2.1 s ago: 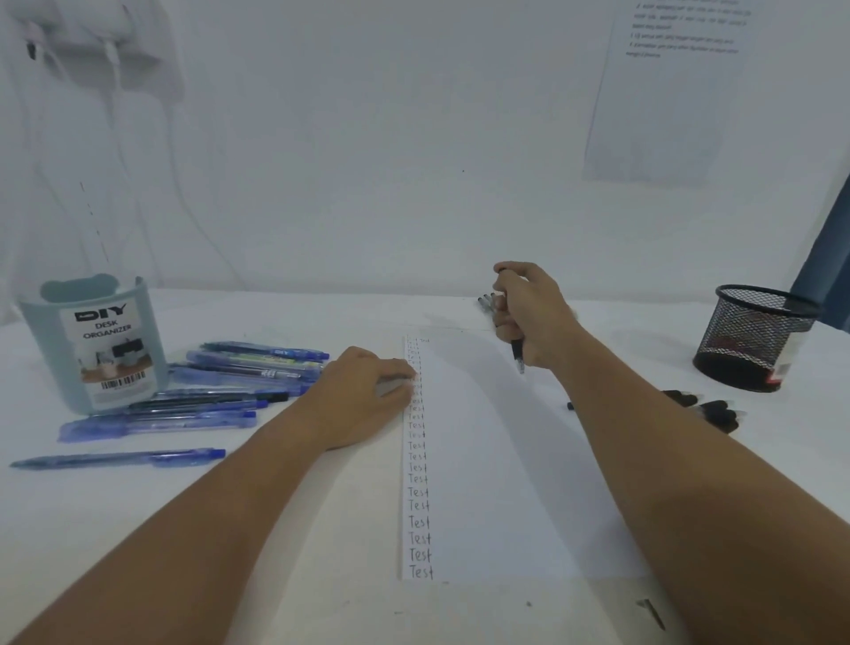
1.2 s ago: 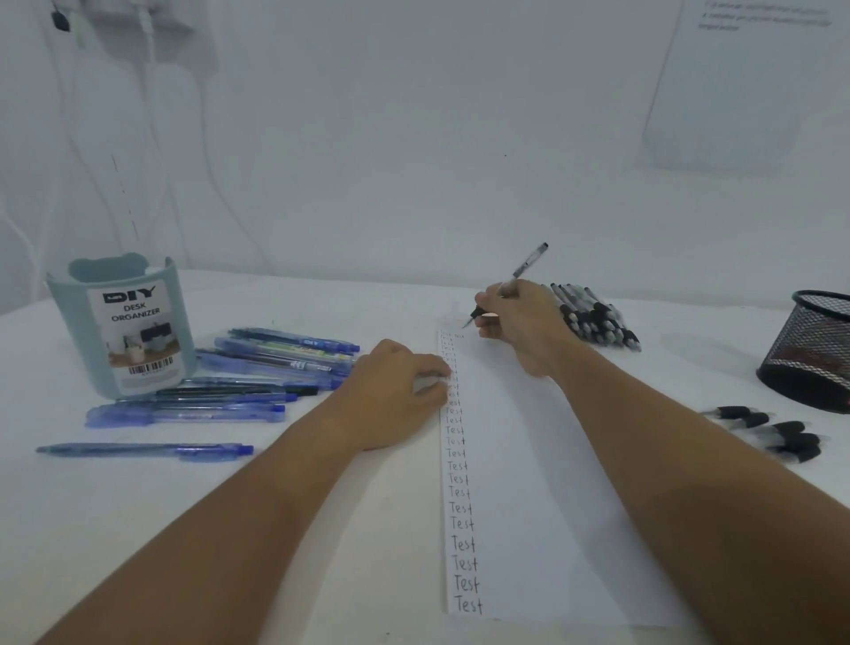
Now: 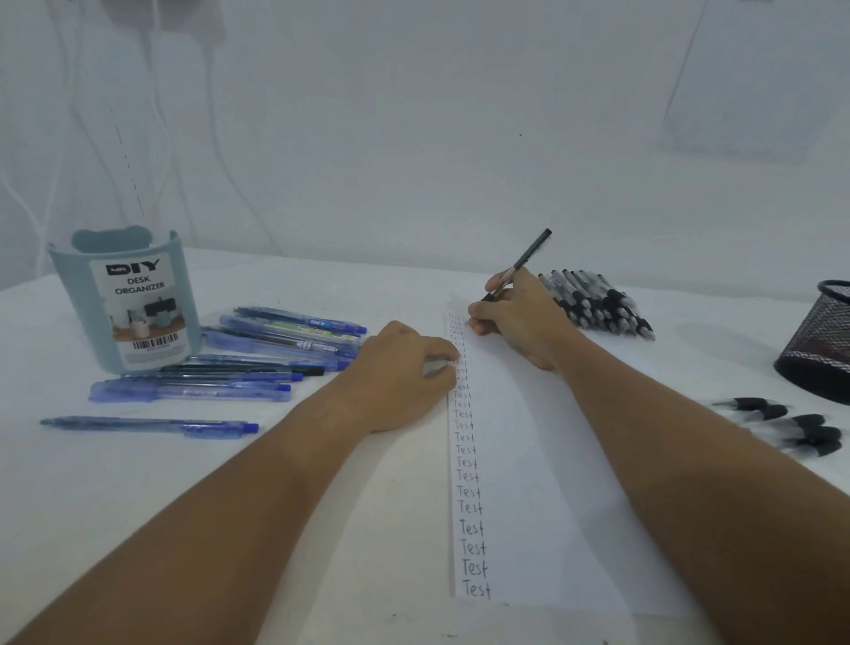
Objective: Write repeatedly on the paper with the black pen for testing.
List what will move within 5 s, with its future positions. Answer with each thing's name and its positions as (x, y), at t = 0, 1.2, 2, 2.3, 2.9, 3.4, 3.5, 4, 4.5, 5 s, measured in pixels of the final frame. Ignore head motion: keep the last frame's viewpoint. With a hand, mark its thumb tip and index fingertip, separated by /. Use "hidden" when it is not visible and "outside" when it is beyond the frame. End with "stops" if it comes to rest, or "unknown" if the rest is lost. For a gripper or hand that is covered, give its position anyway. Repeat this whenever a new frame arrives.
black pen: (510, 274) (514, 273) (517, 275) (533, 269) (554, 268) (563, 264) (565, 262) (591, 246) (569, 278) (592, 291)
right hand: (474, 309)/(491, 292) (482, 310)/(495, 292) (483, 310)/(497, 292) (511, 261)/(510, 277) (554, 257)/(533, 248) (559, 257)/(541, 256) (562, 254)/(540, 250) (605, 245)/(612, 245) (583, 272)/(596, 264) (610, 267)/(599, 276)

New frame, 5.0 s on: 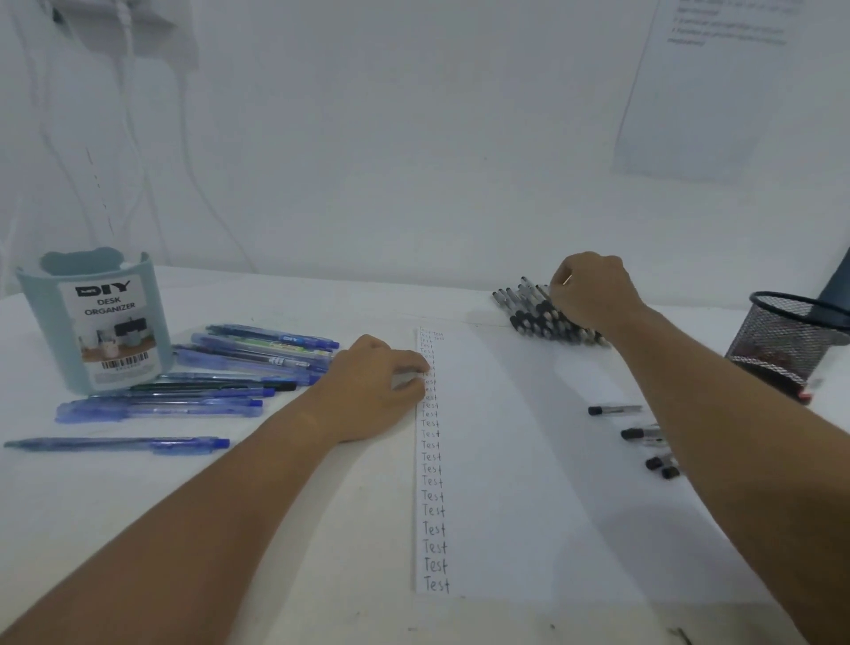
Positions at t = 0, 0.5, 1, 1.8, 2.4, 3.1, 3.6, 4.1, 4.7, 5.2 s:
black pen: (619, 410) (653, 417) (541, 293) (501, 297) (485, 295) stops
right hand: (567, 281)/(558, 289) (638, 403)/(600, 400) (535, 292)/(526, 284) (510, 266)/(492, 285) (456, 321)/(471, 303) (449, 322)/(468, 307) (448, 324)/(468, 308) (453, 325)/(468, 309) stops

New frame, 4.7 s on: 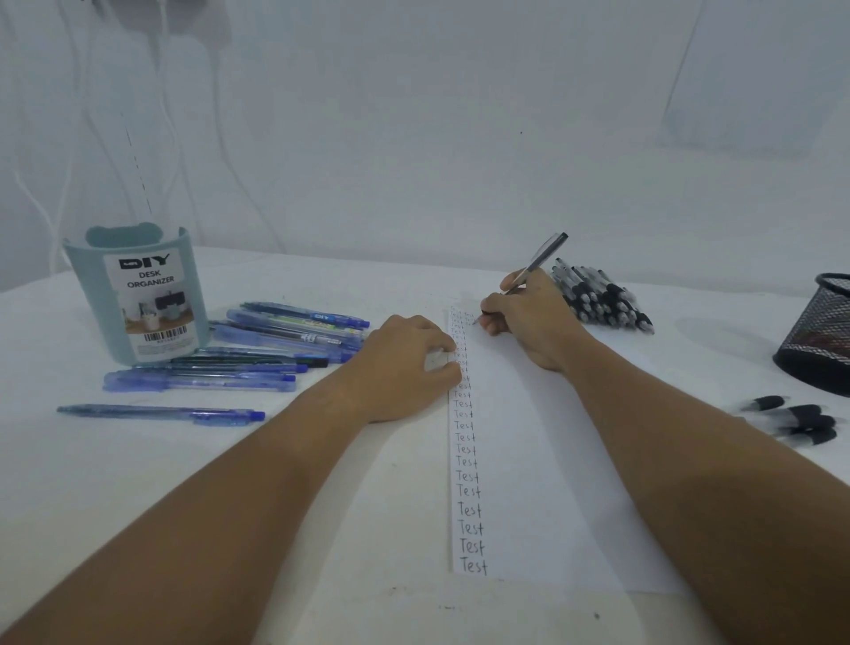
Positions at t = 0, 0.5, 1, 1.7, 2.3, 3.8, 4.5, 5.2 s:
black pen: (522, 275) (522, 274) (540, 269) (555, 277) (610, 225) hidden hidden hidden
black pen: hidden hidden hidden hidden (706, 416) (706, 416) (709, 417) (677, 403)
left hand: (459, 359)/(460, 339) (460, 359)/(460, 339) (460, 360)/(461, 338) (461, 360)/(461, 338) (461, 358)/(462, 337) (468, 368)/(463, 350) (464, 371)/(461, 366) (468, 369)/(460, 357)
right hand: (490, 306)/(508, 288) (489, 305)/(506, 288) (506, 273)/(518, 276) (548, 246)/(538, 258) (622, 251)/(615, 249) (680, 384)/(654, 384) (701, 424)/(680, 413) (710, 417)/(668, 403)

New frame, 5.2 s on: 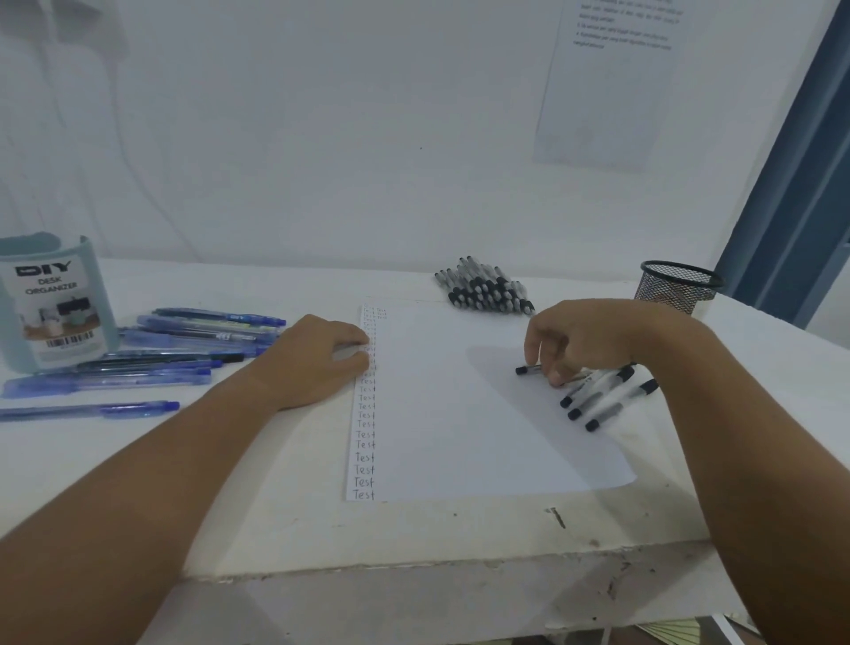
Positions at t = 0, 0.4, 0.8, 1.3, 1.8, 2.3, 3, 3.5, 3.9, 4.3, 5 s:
black pen: (542, 367) (534, 356) (503, 249) (458, 268) (420, 273) (419, 273) (422, 275) (420, 272) (426, 272) (424, 273) (462, 268)
right hand: (562, 374)/(533, 367) (545, 359)/(533, 352) (503, 245)/(490, 208) (456, 249)/(456, 262) (388, 301)/(403, 287) (389, 304)/(402, 290) (393, 303)/(405, 290) (395, 303)/(405, 290) (399, 304)/(409, 289) (398, 305)/(407, 290) (449, 258)/(439, 261)

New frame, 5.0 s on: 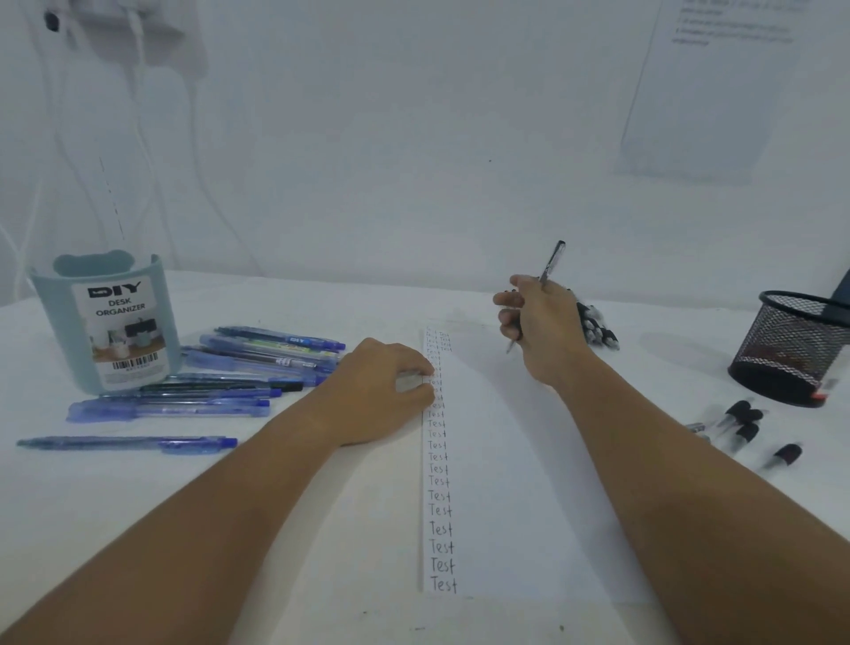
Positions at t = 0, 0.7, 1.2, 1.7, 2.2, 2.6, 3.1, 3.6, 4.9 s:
black pen: (538, 293) (539, 277) (578, 268) (574, 294) hidden hidden hidden hidden hidden
black pen: (699, 427) (699, 427) (699, 427) (699, 427) (699, 427) (699, 427) (679, 420) (618, 329) (528, 298)
white sheet of paper: (533, 448) (533, 448) (533, 448) (533, 448) (533, 448) (533, 448) (533, 448) (562, 412) (532, 444)
left hand: (433, 383)/(438, 368) (431, 380)/(437, 365) (433, 379)/(438, 362) (433, 379)/(439, 364) (433, 380)/(437, 364) (445, 389)/(436, 374) (438, 393)/(434, 376) (439, 392)/(437, 395) (437, 390)/(435, 368)
right hand: (524, 281)/(512, 284) (529, 259)/(513, 268) (590, 277)/(597, 276) (585, 290)/(596, 291) (622, 303)/(617, 312) (697, 423)/(655, 415) (675, 395)/(651, 410) (605, 331)/(587, 330) (534, 272)/(517, 287)

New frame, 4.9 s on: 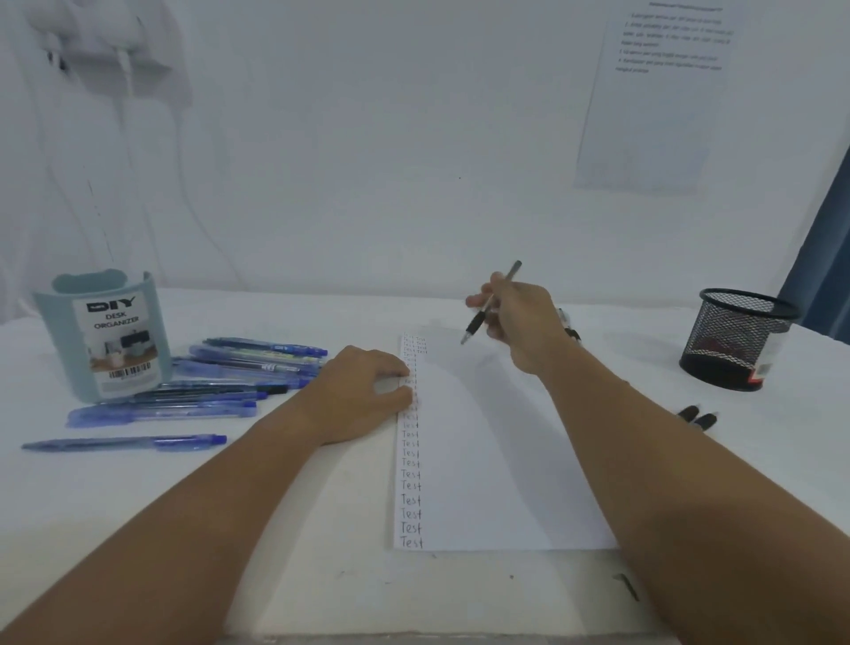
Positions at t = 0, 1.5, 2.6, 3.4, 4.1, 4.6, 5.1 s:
black pen: (491, 302) (459, 307) (462, 306) (465, 304) (500, 302) (566, 265) (563, 310)
right hand: (499, 278)/(485, 293) (431, 339)/(443, 324) (436, 338)/(446, 324) (440, 336)/(448, 322) (499, 279)/(483, 288) (566, 276)/(564, 273) (569, 293)/(569, 302)

